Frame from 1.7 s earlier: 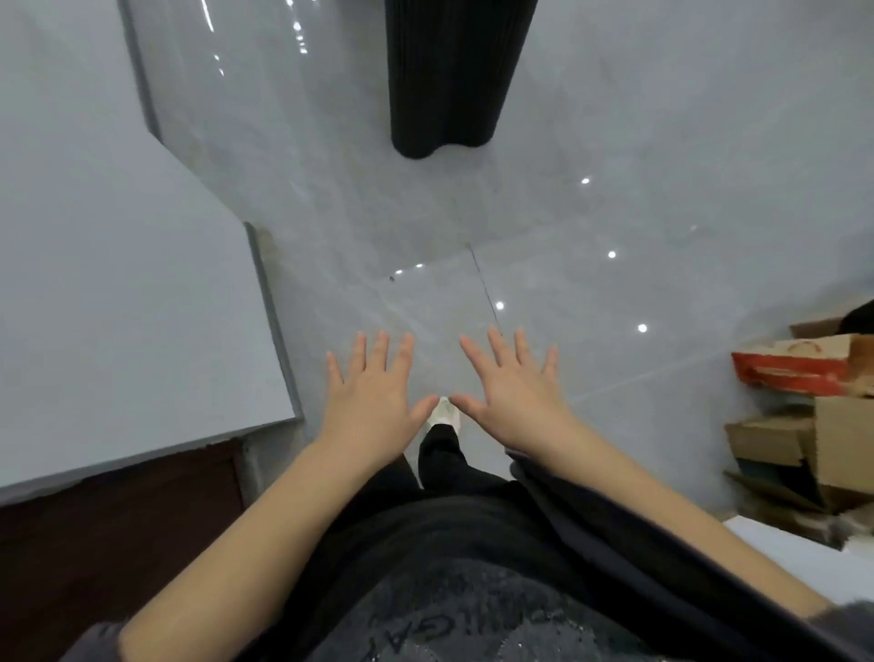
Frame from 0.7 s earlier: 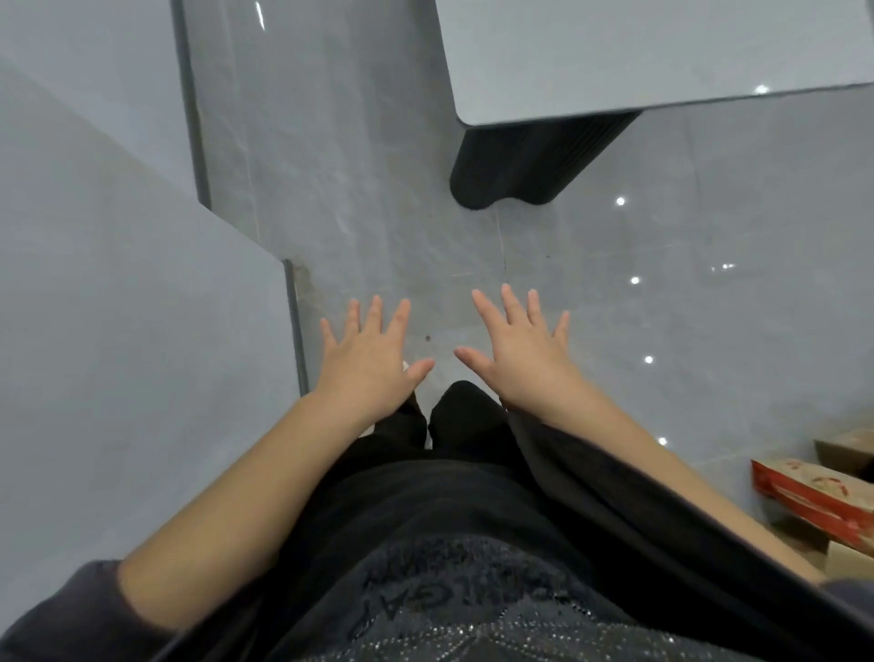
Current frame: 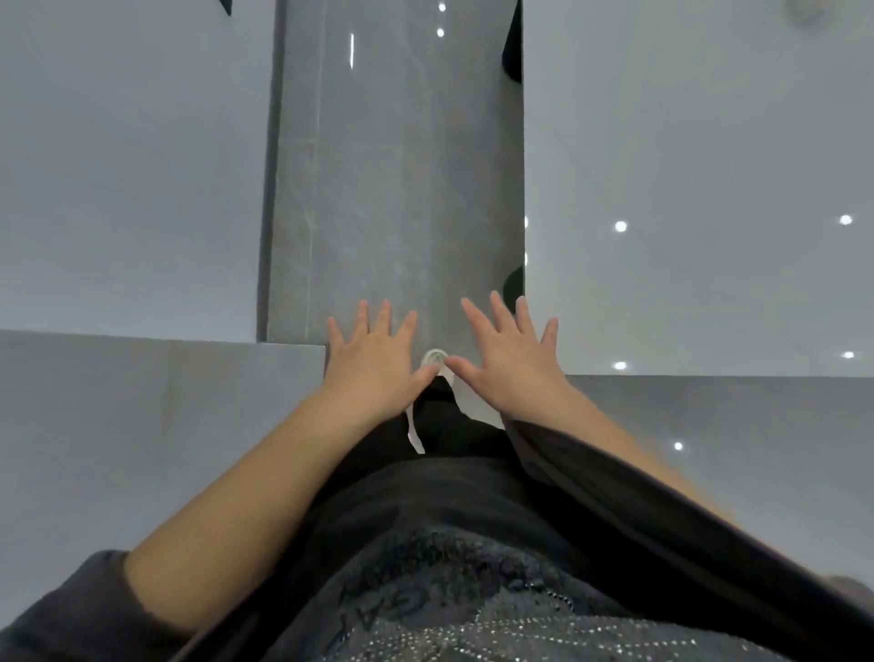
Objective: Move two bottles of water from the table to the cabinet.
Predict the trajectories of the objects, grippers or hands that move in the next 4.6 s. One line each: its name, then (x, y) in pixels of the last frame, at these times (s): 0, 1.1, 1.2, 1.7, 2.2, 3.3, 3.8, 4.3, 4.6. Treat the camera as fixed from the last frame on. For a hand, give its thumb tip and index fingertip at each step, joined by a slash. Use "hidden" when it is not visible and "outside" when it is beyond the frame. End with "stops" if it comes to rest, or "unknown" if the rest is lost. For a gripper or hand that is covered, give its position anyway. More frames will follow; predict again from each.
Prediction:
red-capped water bottle: hidden outside outside outside outside outside (476, 41) outside hidden
left hand: (436, 355)/(410, 303) outside outside outside outside outside outside outside unknown
right hand: (446, 350)/(468, 293) (582, 42)/(629, 51) (609, 20)/(655, 32) outside outside outside (493, 8)/(485, 59) outside unknown

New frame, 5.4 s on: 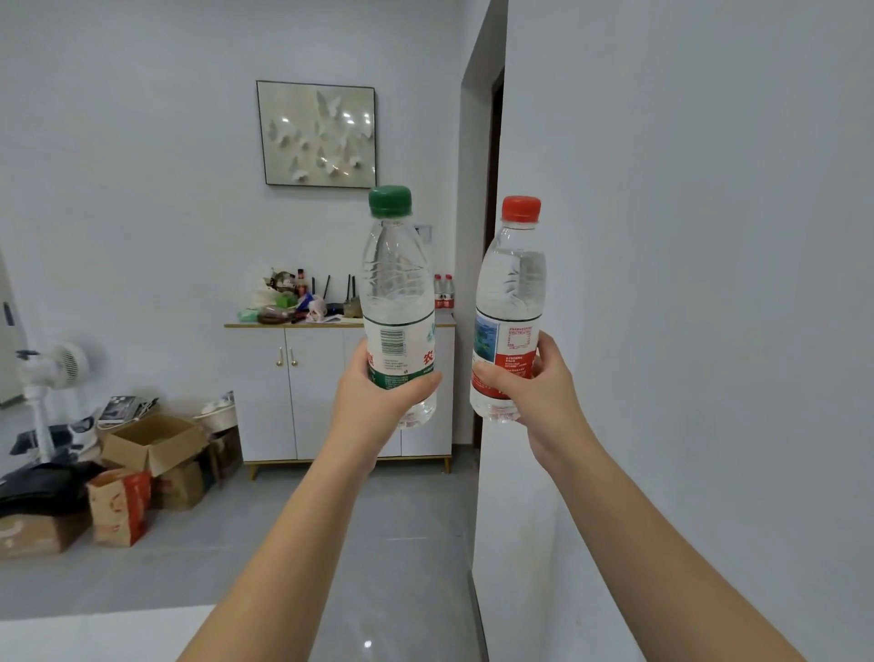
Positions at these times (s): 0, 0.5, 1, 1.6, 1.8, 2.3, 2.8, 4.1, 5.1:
red-capped water bottle: (508, 311) (467, 305) (455, 290) (438, 280) (432, 270) (434, 272) (439, 263) (448, 294) (450, 298)
green-capped water bottle: (399, 308) (377, 302) (397, 285) (389, 277) (389, 266) (396, 269) (406, 262) (432, 292) (437, 297)
left hand: (442, 377)/(411, 337) (408, 355)/(385, 327) (418, 321)/(401, 301) (405, 303)/(391, 290) (403, 290)/(390, 279) (407, 290)/(397, 281) (417, 280)/(407, 273) (437, 303)/(431, 301) (440, 310)/(436, 305)
right hand: (474, 360)/(507, 325) (442, 340)/(471, 316) (437, 315)/(458, 297) (423, 299)/(438, 286) (418, 289)/(430, 277) (421, 286)/(434, 276) (429, 278)/(438, 268) (439, 303)/(448, 298) (444, 310)/(448, 304)

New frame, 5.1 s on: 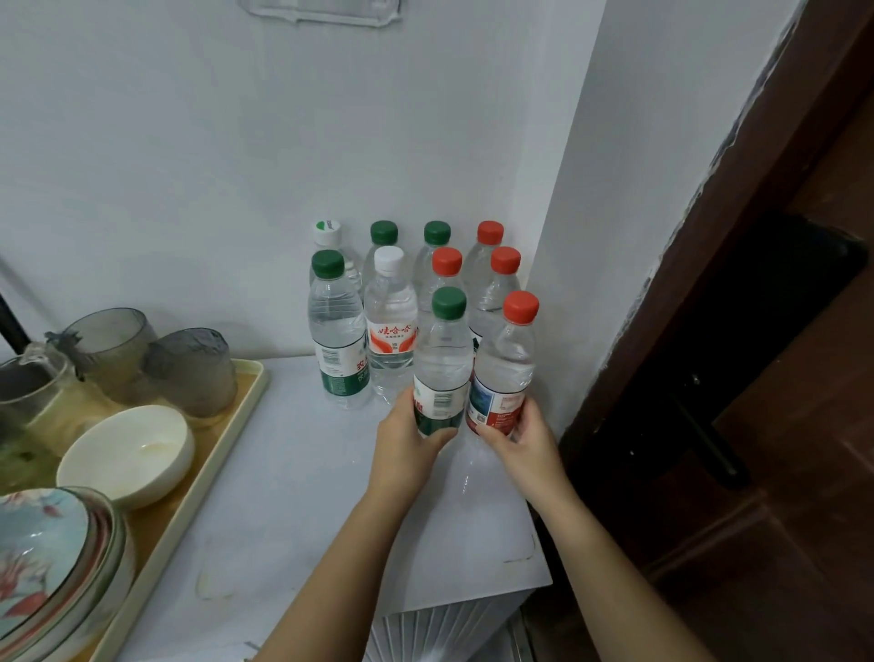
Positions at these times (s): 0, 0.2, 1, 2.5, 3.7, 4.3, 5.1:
left hand: (454, 433)/(432, 394) (461, 424)/(436, 382) (455, 457)/(388, 415) unknown
right hand: (471, 428)/(493, 394) (475, 423)/(493, 388) (500, 454)/(536, 400) unknown

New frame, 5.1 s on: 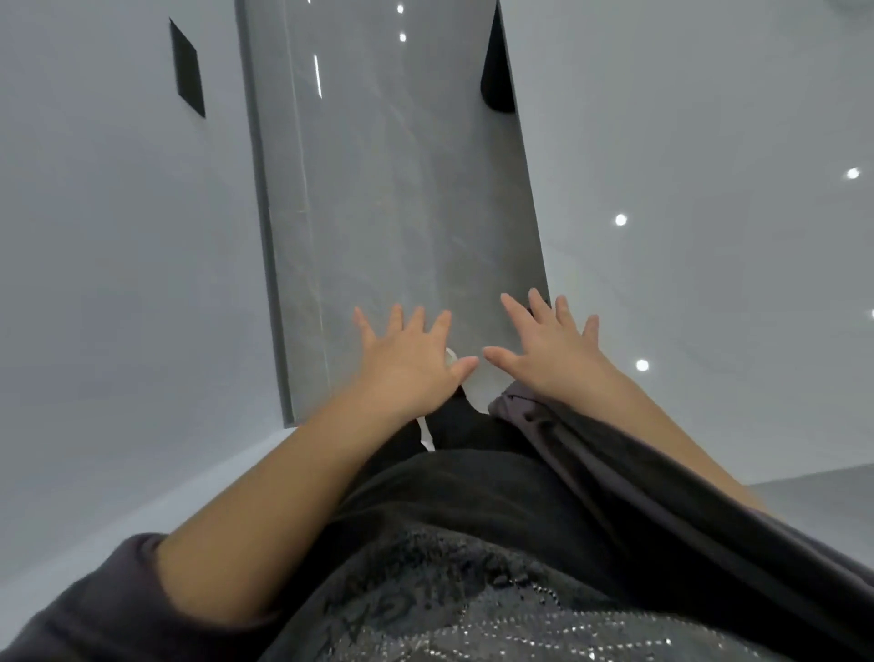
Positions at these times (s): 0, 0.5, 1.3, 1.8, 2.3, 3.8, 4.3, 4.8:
green-capped water bottle: hidden outside outside outside outside outside (445, 19) hidden
green-capped water bottle: hidden outside outside outside outside (533, 31) hidden hidden
left hand: (476, 349)/(446, 301) (426, 142)/(418, 113) outside outside outside outside outside unknown
right hand: (484, 342)/(506, 287) (452, 154)/(494, 127) outside outside outside (532, 16)/(538, 53) outside unknown

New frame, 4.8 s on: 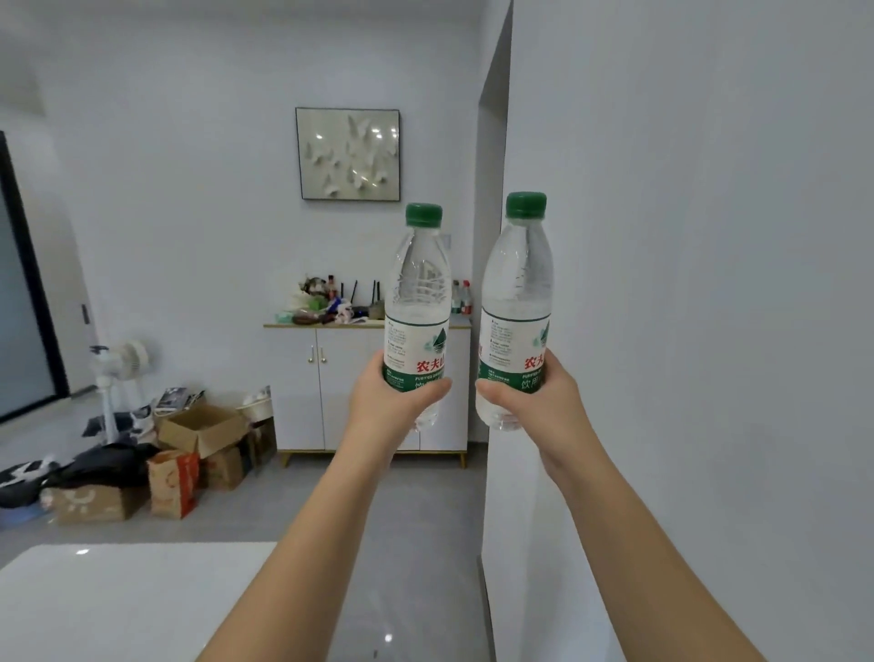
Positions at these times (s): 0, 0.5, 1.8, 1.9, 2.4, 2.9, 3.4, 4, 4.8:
green-capped water bottle: (417, 314) (395, 290) (409, 273) (406, 270) (405, 266) (415, 269) (423, 270) (431, 278) (435, 306)
green-capped water bottle: (515, 313) (490, 301) (444, 277) (441, 275) (436, 271) (443, 270) (449, 269) (449, 282) (450, 306)
left hand: (449, 385)/(421, 353) (425, 353)/(405, 324) (422, 298)/(412, 287) (418, 294)/(409, 282) (414, 285)/(407, 277) (424, 285)/(418, 277) (431, 284)/(425, 278) (435, 291)/(432, 286) (438, 316)/(434, 312)
right hand: (477, 389)/(499, 344) (451, 364)/(474, 326) (430, 303)/(442, 285) (427, 299)/(438, 281) (423, 289)/(432, 276) (432, 286)/(440, 274) (440, 284)/(447, 273) (441, 294)/(448, 287) (442, 316)/(451, 310)

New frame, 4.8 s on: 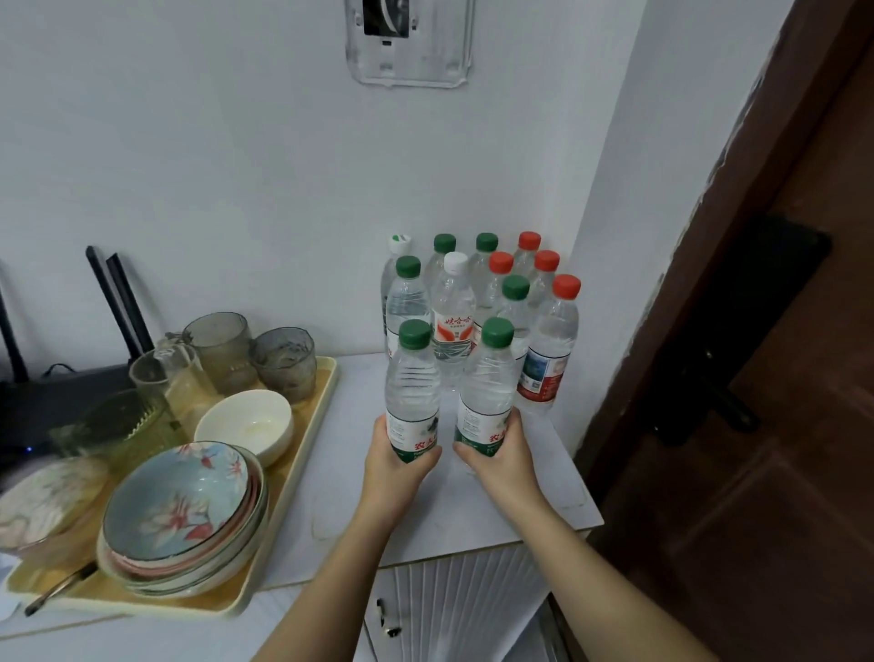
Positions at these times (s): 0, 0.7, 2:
green-capped water bottle: (412, 394) (413, 369) (410, 349)
green-capped water bottle: (486, 390) (468, 365) (459, 346)
left hand: (435, 452)/(410, 419) (433, 436)/(405, 402) (437, 397)/(406, 362)
right hand: (453, 449)/(485, 403) (460, 434)/(489, 414) (482, 397)/(567, 369)

